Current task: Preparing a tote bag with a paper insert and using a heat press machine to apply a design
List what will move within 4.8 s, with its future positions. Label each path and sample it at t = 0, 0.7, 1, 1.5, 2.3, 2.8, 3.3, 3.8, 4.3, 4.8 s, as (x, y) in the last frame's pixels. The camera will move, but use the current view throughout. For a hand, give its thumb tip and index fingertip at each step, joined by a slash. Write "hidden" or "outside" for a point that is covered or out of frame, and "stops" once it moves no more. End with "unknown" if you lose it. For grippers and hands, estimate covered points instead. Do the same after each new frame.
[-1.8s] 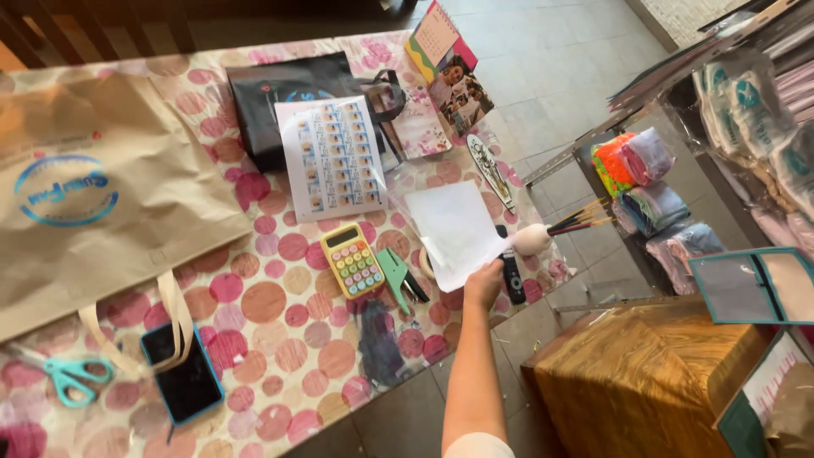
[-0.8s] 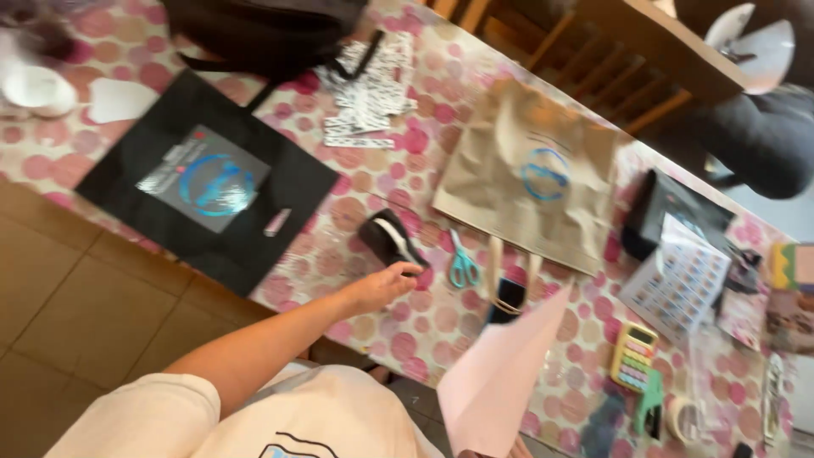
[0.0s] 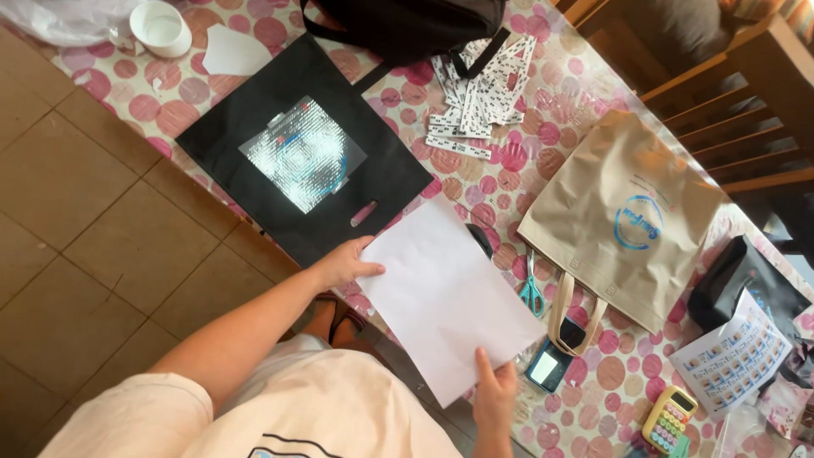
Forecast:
white paper insert: (448, 299) (453, 317) (456, 314) (454, 313) (414, 293) (422, 281) (400, 272) (379, 256) (383, 251) (374, 248)
black tote bag with blue logo: (303, 155) (306, 160) (306, 159) (311, 157) (315, 153) (310, 167) (300, 168) (285, 148) (293, 159) (283, 156)
left hand: (385, 266)/(387, 247) (361, 248)/(359, 232) (360, 252)/(357, 233) (349, 237)/(348, 241) (329, 229)/(345, 219) (308, 248)/(339, 227) (325, 265)/(345, 253) (292, 226)/(312, 197) (310, 254)/(337, 231) (305, 247)/(327, 220)
right hand: (483, 351)/(490, 337) (490, 364)/(490, 349) (495, 360)/(493, 345) (496, 356)/(495, 339) (475, 329)/(469, 316) (478, 315)/(474, 301) (431, 292)/(429, 281) (406, 280)/(404, 271) (392, 267)/(389, 256) (374, 258)/(372, 249)

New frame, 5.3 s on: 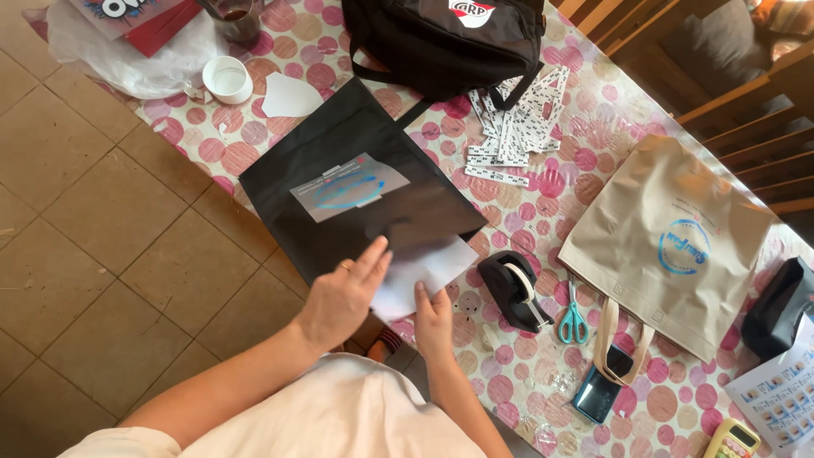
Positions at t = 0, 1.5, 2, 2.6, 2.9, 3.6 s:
white paper insert: (420, 274) hidden hidden (385, 280) (385, 280) hidden
black tote bag with blue logo: (356, 195) (348, 211) (335, 212) (338, 220) (343, 214) (323, 193)
left hand: (365, 277)/(386, 253) (363, 320)/(392, 303) (364, 335)/(390, 311) (355, 230)/(356, 198) (327, 176)/(316, 144) (266, 225)/(258, 235)
right hand: (420, 282)/(418, 273) (399, 282)/(402, 273) (395, 284)/(397, 274) (394, 297)/(394, 292) (428, 283)/(430, 279) (390, 176)/(398, 165)

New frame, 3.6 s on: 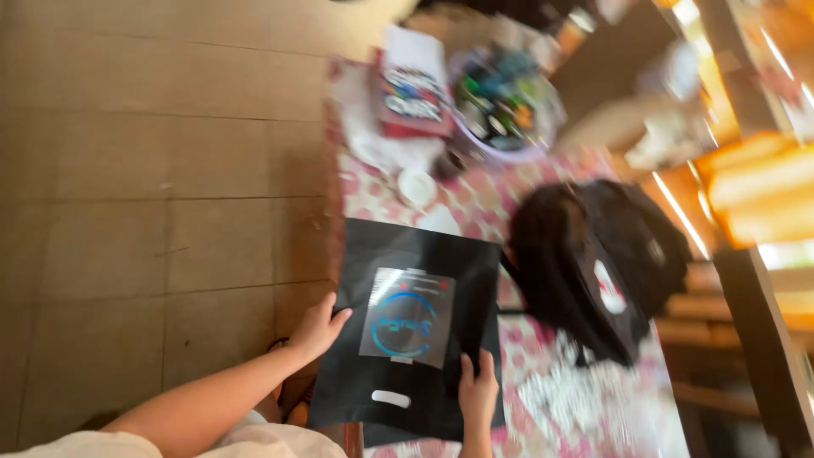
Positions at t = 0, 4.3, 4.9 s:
black tote bag with blue logo: (407, 324) outside outside
left hand: (348, 312)/(334, 311) outside outside
right hand: (466, 357)/(476, 352) outside outside

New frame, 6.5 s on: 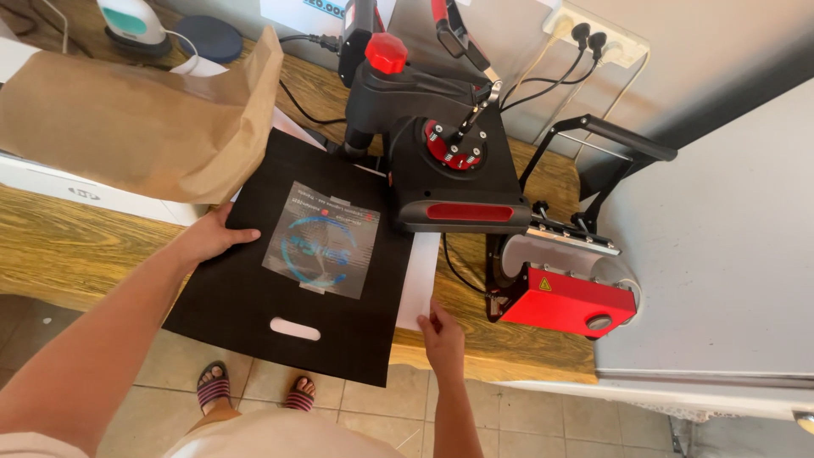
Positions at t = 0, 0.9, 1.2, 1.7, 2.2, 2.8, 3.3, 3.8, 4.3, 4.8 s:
brown protective sheet: (146, 127) (146, 127) (152, 118) (76, 89) (93, 134) (110, 138) stops
white cover paper sheet: hidden hidden hidden (266, 113) (213, 12) (231, 134) (241, 223) (232, 209) (237, 221) (290, 231)
left hand: (255, 233)/(237, 203) (251, 240)/(218, 225) (221, 220)/(211, 201) outside (2, 211)/(4, 177) (205, 156)/(189, 161) (223, 218)/(242, 220) (174, 164)/(198, 159) (174, 190)/(190, 191) (234, 239)/(256, 233)
right hand: (421, 318)/(432, 303) (342, 271)/(351, 249) (311, 171)/(314, 166) (296, 130)/(301, 123) (277, 66)/(299, 52) (273, 209)/(317, 173) (335, 258)/(323, 261) (299, 234)/(265, 214) (310, 237)/(322, 247) (343, 230)/(356, 233)

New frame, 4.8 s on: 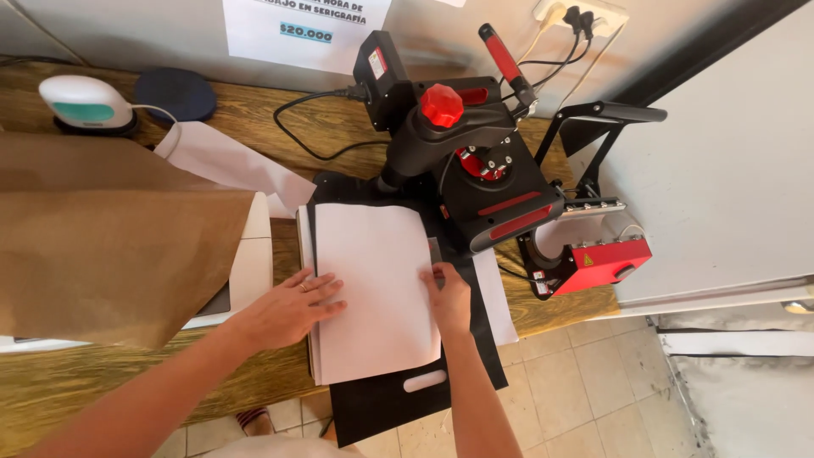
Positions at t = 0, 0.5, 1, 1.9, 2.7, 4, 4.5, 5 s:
white cover paper sheet: (374, 293) (369, 298) (369, 293) (373, 344) (346, 290) stops
white cover paper sheet: (235, 163) (235, 163) (235, 163) (368, 206) (372, 304) (462, 293) stops
left hand: (321, 318)/(345, 306) (337, 349)/(348, 315) (338, 343)/(349, 309) (369, 263)/(405, 250) (329, 237)/(336, 221) (368, 311)/(357, 270) (365, 309)/(353, 269) (382, 339)/(377, 292)
right hand: (421, 275)/(431, 272) (413, 276)/(428, 269) (373, 285)/(379, 270) (363, 291)/(384, 280) (423, 281)/(424, 270) (449, 318)/(455, 277) (461, 315)/(466, 274) (420, 348)/(416, 309)

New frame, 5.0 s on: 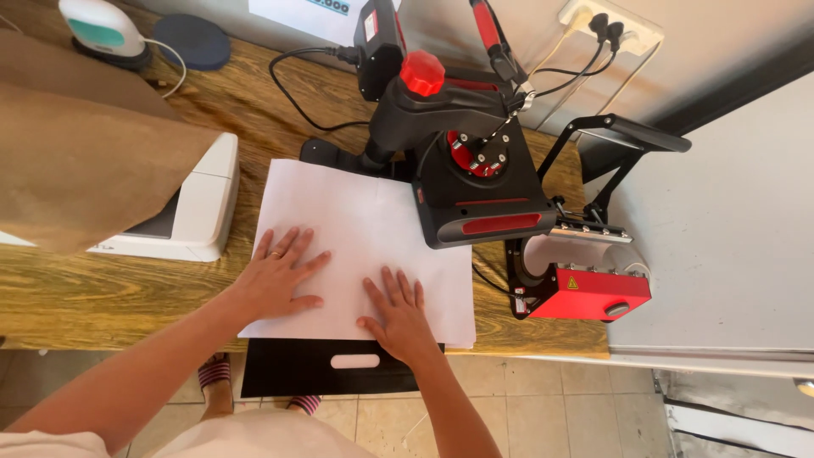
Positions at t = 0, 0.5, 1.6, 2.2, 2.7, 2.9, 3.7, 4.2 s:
brown protective sheet: (92, 146) (59, 144) (282, 226) (294, 255) (300, 256) (317, 261) (358, 260) (354, 259)
left hand: (322, 303)/(329, 255) (170, 239)/(187, 176) (337, 327)/(367, 289) (167, 273)/(147, 252) (194, 273)/(199, 237) (226, 276)/(229, 235) (258, 280)/(261, 250) (245, 275)/(252, 252)
right hand: (357, 319)/(365, 280) (363, 319)/(368, 281) (365, 313)/(371, 281) (427, 269)/(413, 258) (428, 260)/(420, 244) (440, 260)/(431, 247) (478, 259)/(472, 249) (481, 200)/(485, 187)

